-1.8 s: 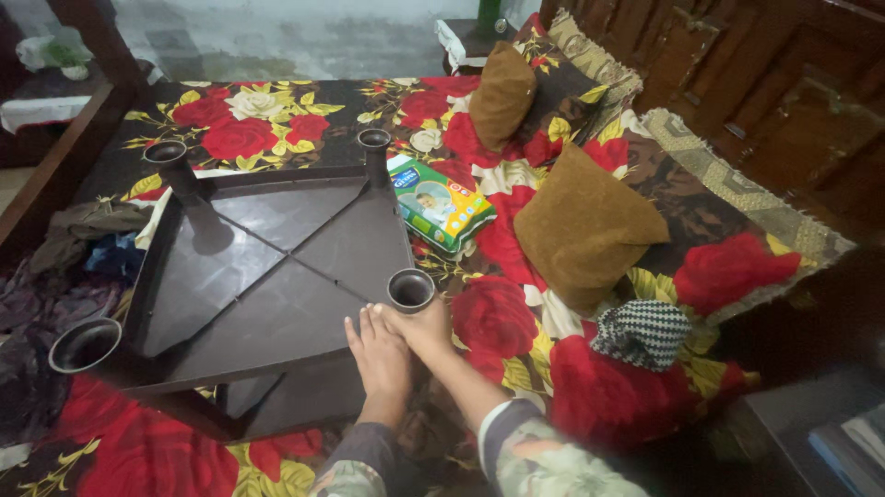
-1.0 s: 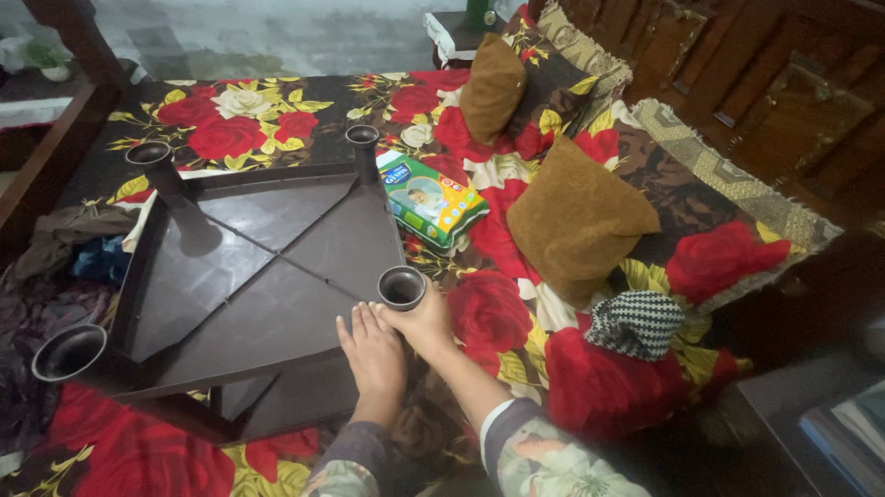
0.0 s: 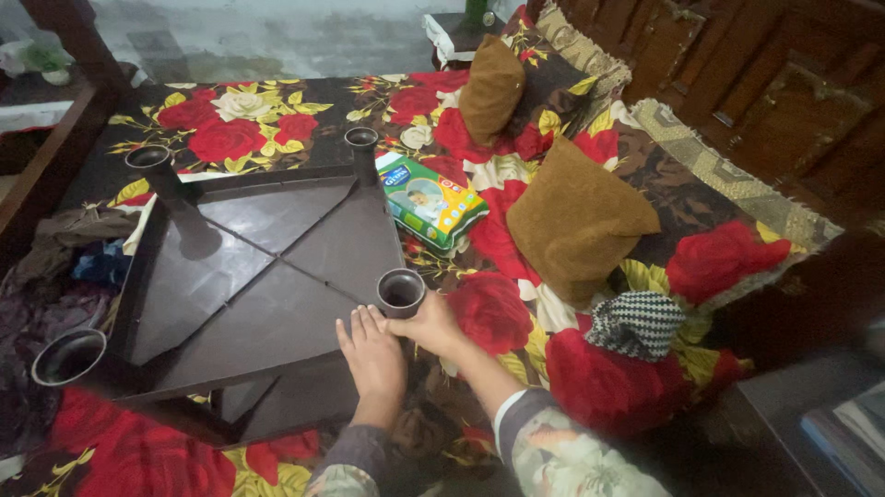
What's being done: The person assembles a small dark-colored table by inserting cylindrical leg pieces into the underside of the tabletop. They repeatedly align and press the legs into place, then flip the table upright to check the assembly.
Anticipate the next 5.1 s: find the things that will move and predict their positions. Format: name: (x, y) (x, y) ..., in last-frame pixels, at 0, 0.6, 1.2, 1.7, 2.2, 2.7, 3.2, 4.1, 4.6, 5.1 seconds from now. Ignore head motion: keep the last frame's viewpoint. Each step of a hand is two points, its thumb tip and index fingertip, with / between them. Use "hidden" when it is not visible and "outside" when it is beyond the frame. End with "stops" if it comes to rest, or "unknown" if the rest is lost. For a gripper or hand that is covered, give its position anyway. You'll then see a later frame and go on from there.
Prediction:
right hand: (386, 324)/(395, 292) (375, 303)/(398, 294) (389, 324)/(392, 300) (373, 306)/(388, 298) (385, 313)/(415, 285) (378, 309)/(385, 294) (374, 301)/(387, 297) (381, 310)/(387, 300) (380, 302)/(400, 288) (396, 325)/(397, 289)

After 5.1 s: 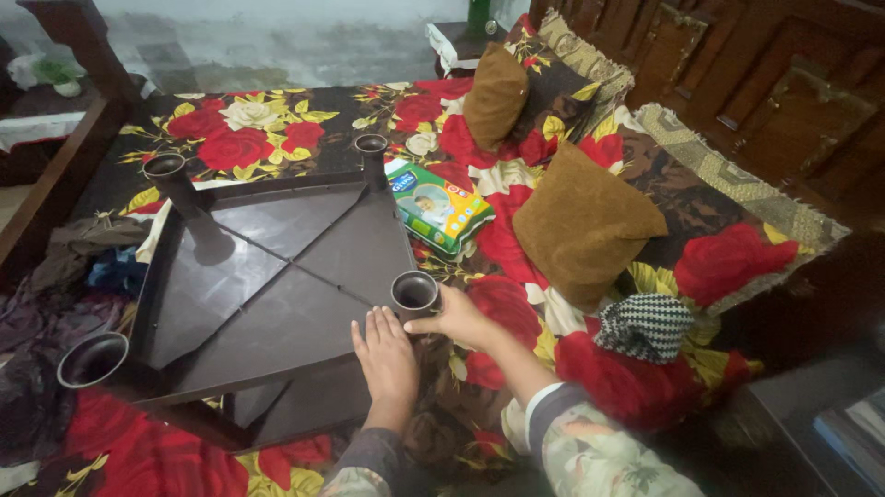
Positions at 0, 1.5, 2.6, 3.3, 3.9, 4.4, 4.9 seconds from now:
dark cylindrical table leg: (413, 300) (414, 300) (414, 300) (414, 298) (418, 305) (333, 374) (311, 394)
left hand: (398, 336)/(383, 307) (401, 333)/(384, 307) (400, 337)/(382, 307) (398, 338)/(383, 307) (401, 339)/(387, 311) (345, 417)/(318, 363) (409, 403)/(357, 399)
right hand: (408, 329)/(408, 293) (411, 332)/(420, 295) (413, 332)/(412, 292) (390, 314)/(407, 298) (393, 318)/(415, 303) (320, 402)/(349, 370) (369, 364)/(353, 353)

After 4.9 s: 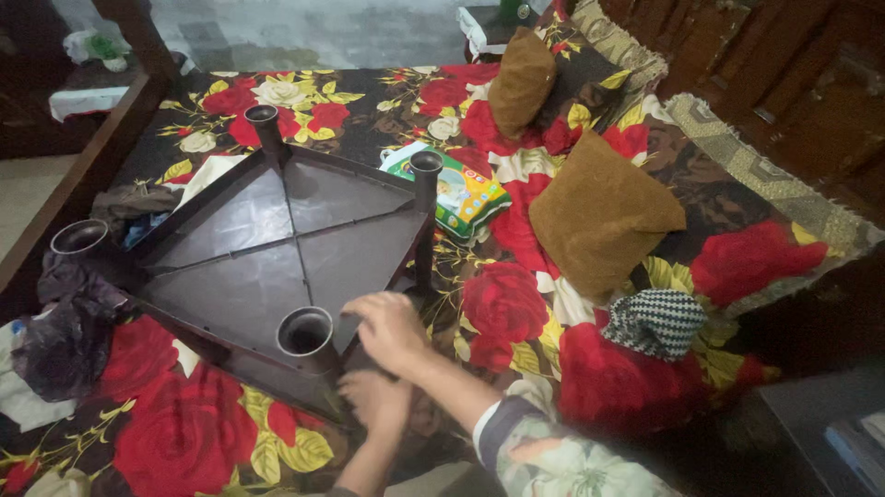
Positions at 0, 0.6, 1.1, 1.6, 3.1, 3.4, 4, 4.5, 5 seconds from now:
dark cylindrical table leg: (426, 182) (426, 182) (426, 182) (426, 182) (413, 276) stops
left hand: (407, 371)/(358, 363) (376, 310)/(376, 274) (345, 357)/(352, 320) (300, 369)/(324, 319) (424, 322)/(395, 280) (420, 320)/(394, 289) (413, 324)/(393, 284) (417, 322)/(394, 281) (393, 315)/(391, 283)
right hand: (366, 325)/(352, 314) (435, 294)/(425, 287) (401, 302)/(396, 282) (363, 317)/(374, 298) (402, 307)/(406, 261) (394, 294)/(405, 272) (388, 291)/(399, 274) (394, 306)/(412, 276) (388, 288)/(410, 278)

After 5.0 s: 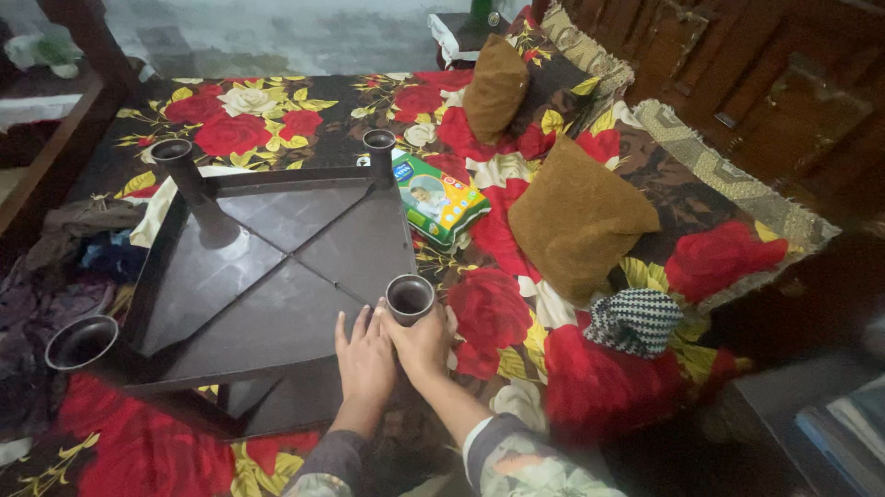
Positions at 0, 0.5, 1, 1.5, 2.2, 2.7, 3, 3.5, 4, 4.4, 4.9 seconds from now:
left hand: (386, 337)/(382, 303) (415, 345)/(383, 301) (405, 344)/(384, 303) (399, 344)/(382, 303) (408, 348)/(387, 302) (405, 347)/(385, 306) (411, 347)/(384, 304) (405, 351)/(386, 304) (398, 349)/(382, 304) (413, 348)/(388, 306) (388, 338)/(387, 305)
right hand: (381, 311)/(402, 299) (401, 334)/(398, 298) (395, 330)/(410, 293) (393, 327)/(420, 295) (387, 317)/(398, 300) (383, 309)/(402, 300) (396, 333)/(405, 299) (389, 328)/(409, 299) (387, 331)/(412, 298) (390, 322)/(398, 290) (389, 306)/(406, 292)

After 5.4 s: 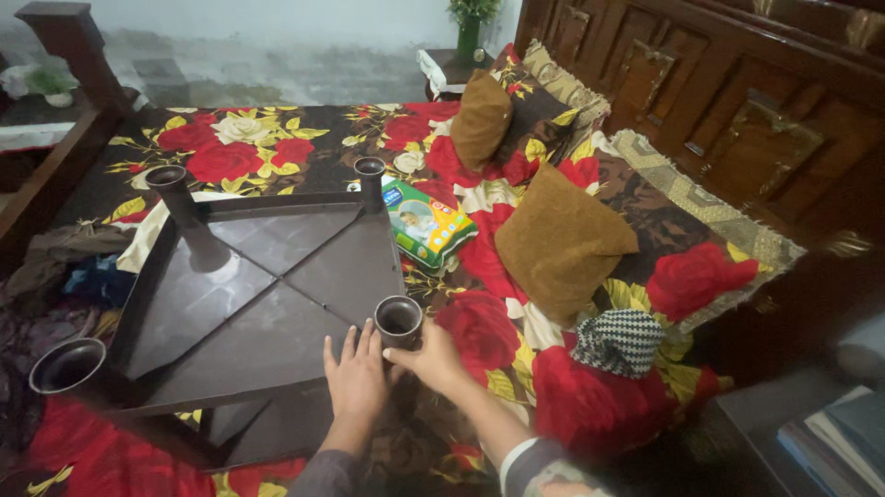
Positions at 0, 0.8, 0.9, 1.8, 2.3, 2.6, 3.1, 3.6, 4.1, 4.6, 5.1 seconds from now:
left hand: (402, 368)/(377, 324) (377, 357)/(370, 321) (379, 355)/(371, 319) (397, 361)/(372, 319) (376, 357)/(371, 321) (400, 368)/(371, 321) (402, 365)/(371, 319) (390, 367)/(371, 323) (394, 365)/(370, 320) (403, 365)/(370, 321) (402, 360)/(372, 325)
right hand: (387, 353)/(399, 319) (378, 334)/(409, 316) (376, 334)/(408, 313) (384, 345)/(401, 313) (368, 332)/(404, 309) (386, 350)/(400, 316) (386, 350)/(408, 311) (377, 336)/(410, 312) (374, 342)/(401, 301) (374, 333)/(371, 304) (367, 322)/(372, 317)

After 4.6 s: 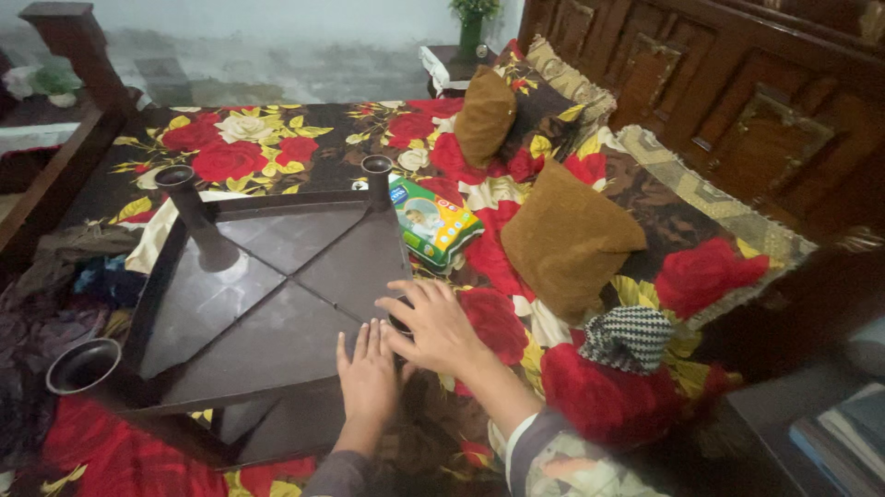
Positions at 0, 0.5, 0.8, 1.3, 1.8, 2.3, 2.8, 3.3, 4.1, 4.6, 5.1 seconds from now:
right hand: (388, 330)/(384, 301) (380, 319)/(385, 314) (380, 320)/(386, 314) (379, 325)/(379, 303) (366, 326)/(367, 318) (370, 310)/(382, 312) (378, 331)/(379, 310) (380, 317)/(388, 314) (381, 328)/(382, 302) (386, 328)/(394, 308) (381, 326)/(386, 294)

